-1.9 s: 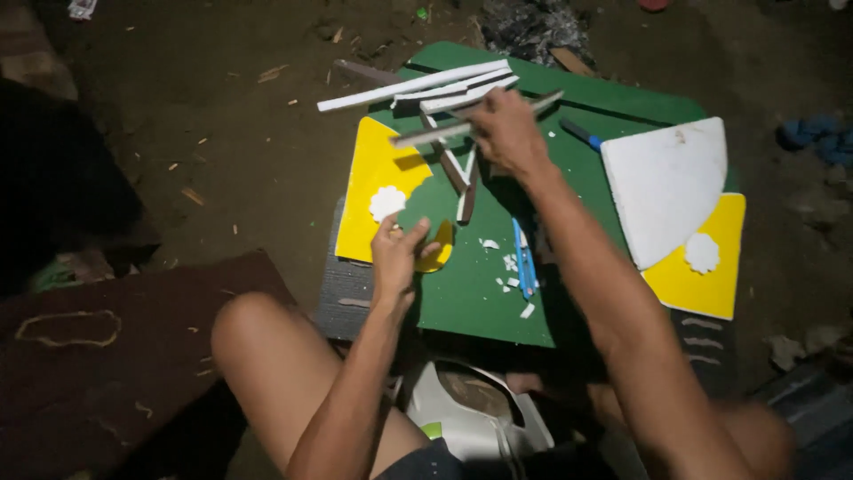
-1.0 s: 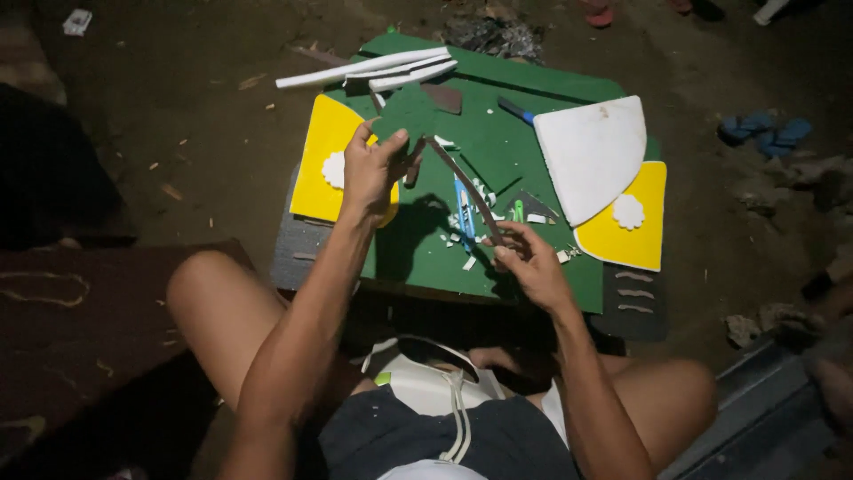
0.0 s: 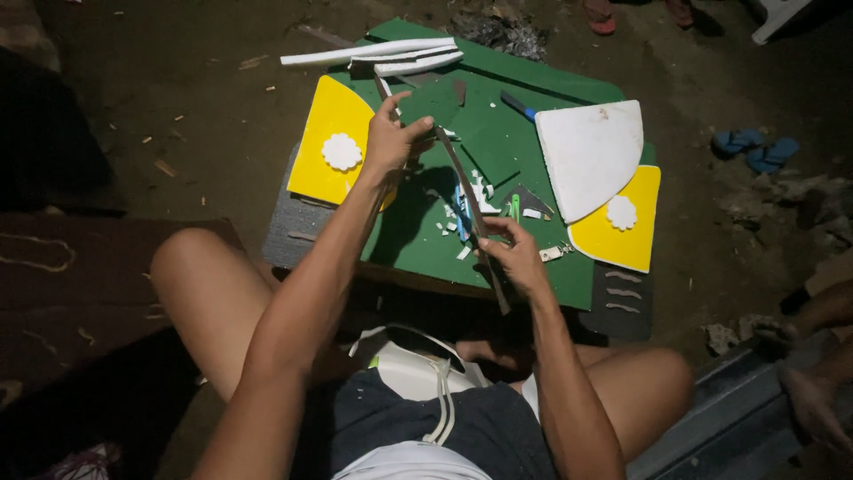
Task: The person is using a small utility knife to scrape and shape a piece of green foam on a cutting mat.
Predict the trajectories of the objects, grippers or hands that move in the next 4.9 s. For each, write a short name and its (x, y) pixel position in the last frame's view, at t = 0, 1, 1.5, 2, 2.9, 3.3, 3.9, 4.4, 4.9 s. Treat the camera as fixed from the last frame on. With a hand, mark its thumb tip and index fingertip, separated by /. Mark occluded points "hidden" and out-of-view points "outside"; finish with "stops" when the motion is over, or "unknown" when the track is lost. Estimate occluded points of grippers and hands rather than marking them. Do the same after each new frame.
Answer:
green scalloped foam piece: (429, 107) (436, 104) (438, 105) (434, 106) (420, 190) (428, 193) stops
long brown and white foam strip: (476, 217) (470, 218) (472, 217) (477, 222) (505, 152) stops
small light blue utility knife: (462, 208) (462, 208) (462, 208) (462, 208) (476, 183) (462, 182) (451, 180) (448, 179) (442, 177)
left hand: (429, 126)/(414, 94) (412, 127)/(419, 82) (399, 90)/(426, 82) (423, 120)/(416, 83) (422, 177)/(409, 169) (431, 186)/(425, 176) (431, 190)/(427, 181) stops
right hand: (482, 246)/(483, 222) (477, 242)/(479, 221) (477, 243)/(480, 222) (485, 242)/(487, 221) (478, 208)/(486, 207) (473, 203)/(472, 177) (471, 204)/(457, 176) (471, 187)/(457, 175) (472, 185)/(453, 178)

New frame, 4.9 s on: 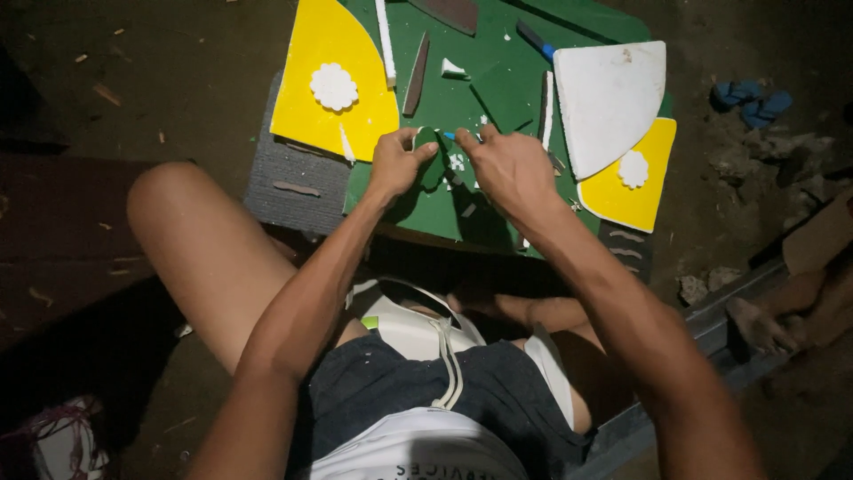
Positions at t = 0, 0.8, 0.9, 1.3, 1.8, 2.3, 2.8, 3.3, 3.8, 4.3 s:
small light blue utility knife: (452, 136) (457, 141) (460, 140) (459, 145) (483, 139) (472, 149) (470, 148) (467, 148) stops
right hand: (487, 148)/(463, 137) (488, 165)/(474, 154) (485, 174)/(483, 162) (472, 168)/(470, 155) (497, 163)/(492, 148) (507, 185)/(481, 153) (498, 170)/(480, 152) (500, 171)/(481, 151) (489, 161)/(477, 152) (490, 174)/(482, 163)

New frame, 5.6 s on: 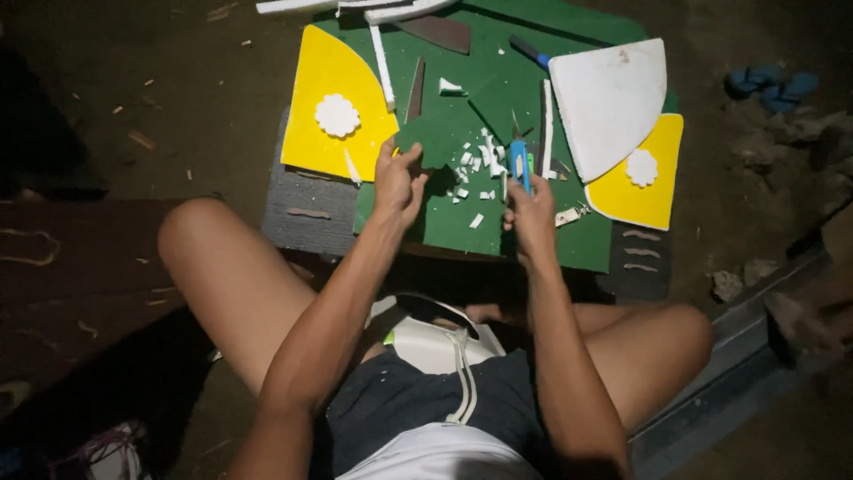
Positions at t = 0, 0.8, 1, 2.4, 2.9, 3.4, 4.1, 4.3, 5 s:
green scalloped foam piece: (424, 141) (425, 155) (423, 154) (422, 155) (424, 158) (429, 156) (444, 171) (436, 163) (429, 157)
small light blue utility knife: (520, 163) (457, 162) (453, 162) (450, 155) (449, 154) (497, 148) (502, 166) (482, 173) (462, 173)
left hand: (417, 145)/(405, 132) (420, 162)/(411, 143) (418, 163)/(412, 144) (417, 162)/(412, 144) (418, 163)/(414, 145) (420, 158)/(407, 146) (440, 171)/(426, 157) (432, 168)/(419, 155) (427, 171)/(420, 158)
right hand: (513, 182)/(516, 179) (477, 188)/(465, 166) (473, 201)/(461, 167) (460, 177)/(459, 164) (462, 174)/(464, 176) (499, 162)/(504, 154) (497, 179)/(506, 162) (491, 189)/(490, 176) (475, 184)/(471, 182)

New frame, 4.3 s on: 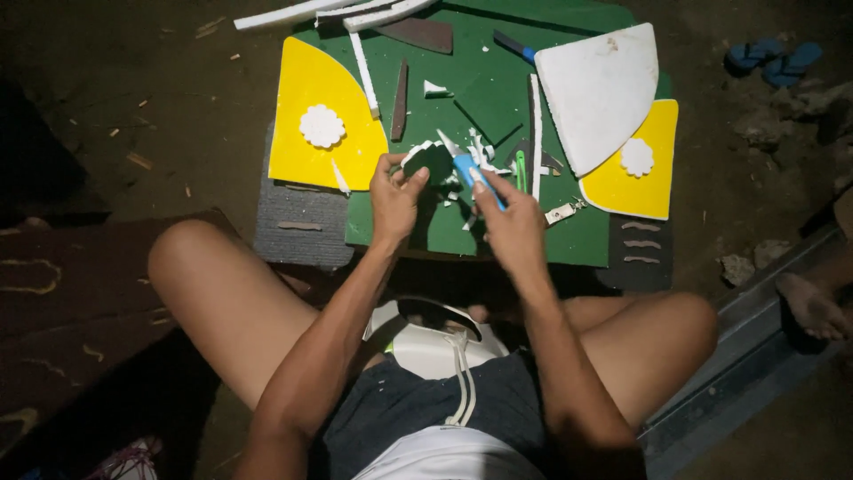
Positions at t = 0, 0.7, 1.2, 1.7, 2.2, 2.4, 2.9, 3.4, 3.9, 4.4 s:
small light blue utility knife: (472, 173) (451, 174) (476, 163) (481, 164) (448, 170) (450, 174) (449, 173) (449, 176) (517, 155) (509, 156)
left hand: (423, 170)/(411, 157) (419, 174)/(410, 160) (416, 166)/(406, 152) (421, 166)/(408, 151) (417, 171)/(407, 160) (418, 172)/(410, 161) (419, 176)/(412, 162) (420, 176)/(416, 166) (439, 174)/(408, 140) (434, 156)/(431, 146)
right hand: (481, 190)/(481, 176) (465, 186)/(462, 183) (491, 179)/(486, 177) (486, 179)/(487, 161) (459, 186)/(459, 172) (463, 189)/(462, 177) (463, 188)/(463, 177) (460, 192)/(457, 182) (489, 172)/(505, 172) (485, 178)/(501, 176)

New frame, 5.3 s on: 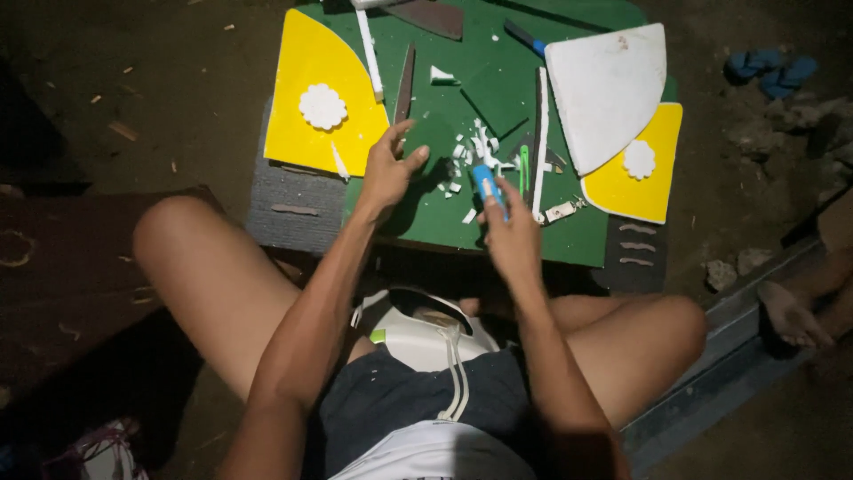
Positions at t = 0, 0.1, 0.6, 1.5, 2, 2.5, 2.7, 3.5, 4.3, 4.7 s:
green scalloped foam piece: (426, 143) (425, 137) (423, 142) (423, 146) (423, 145) (416, 143) (418, 141) (398, 147) (342, 122) (335, 107)
long brown and white foam strip: (541, 145) (541, 145) (541, 145) (541, 145) (541, 145) (541, 145) (541, 145) (535, 132) (503, 136) (503, 136)
small light blue utility knife: (488, 188) (476, 192) (465, 175) (455, 167) (450, 168) (473, 176) (491, 163) (482, 156) stops
left hand: (426, 150)/(411, 127) (423, 147)/(412, 128) (422, 152)/(412, 136) (421, 155)/(414, 138) (419, 155)/(411, 138) (417, 147)/(402, 134) (417, 143)/(405, 125) (394, 147)/(381, 135) (337, 133)/(318, 124) (328, 118)/(316, 116)
right hand: (492, 202)/(495, 185) (481, 206)/(484, 184) (474, 194)/(478, 174) (458, 181)/(458, 165) (452, 186)/(455, 172) (482, 193)/(485, 175) (492, 184)/(498, 162) (536, 166)/(538, 157) (406, 79)/(418, 77) (391, 89)/(400, 89)

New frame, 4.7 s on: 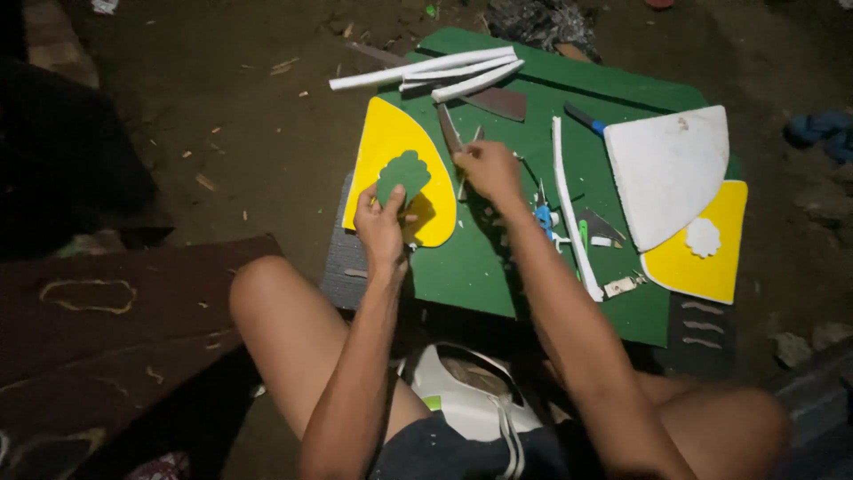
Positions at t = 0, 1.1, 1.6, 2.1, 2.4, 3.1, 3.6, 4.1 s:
green scalloped foam piece: (404, 179) (487, 170) (482, 171) (497, 195) (504, 209) (469, 214) (461, 224) (467, 209)
short brown and white foam strip: (450, 133) (500, 219) (503, 236) (512, 260) (509, 256) (550, 236) stops
large dark blue and black knife: (585, 120) (585, 120) (585, 120) (585, 120) (585, 120) (585, 120) (574, 110) (614, 184)
left hand: (398, 190)/(385, 185) (467, 180)/(461, 159) (489, 186)/(463, 160) (505, 208)/(473, 181) (488, 199)/(485, 189) (459, 215)/(442, 210) (451, 218)/(448, 212) (451, 212)/(452, 210)
right hand: (455, 160)/(462, 158) (523, 263)/(521, 238) (517, 268)/(517, 245) (523, 248)/(527, 228) (500, 248)/(511, 232) (593, 154)/(594, 144) (583, 120)/(584, 119) (630, 137)/(637, 139)

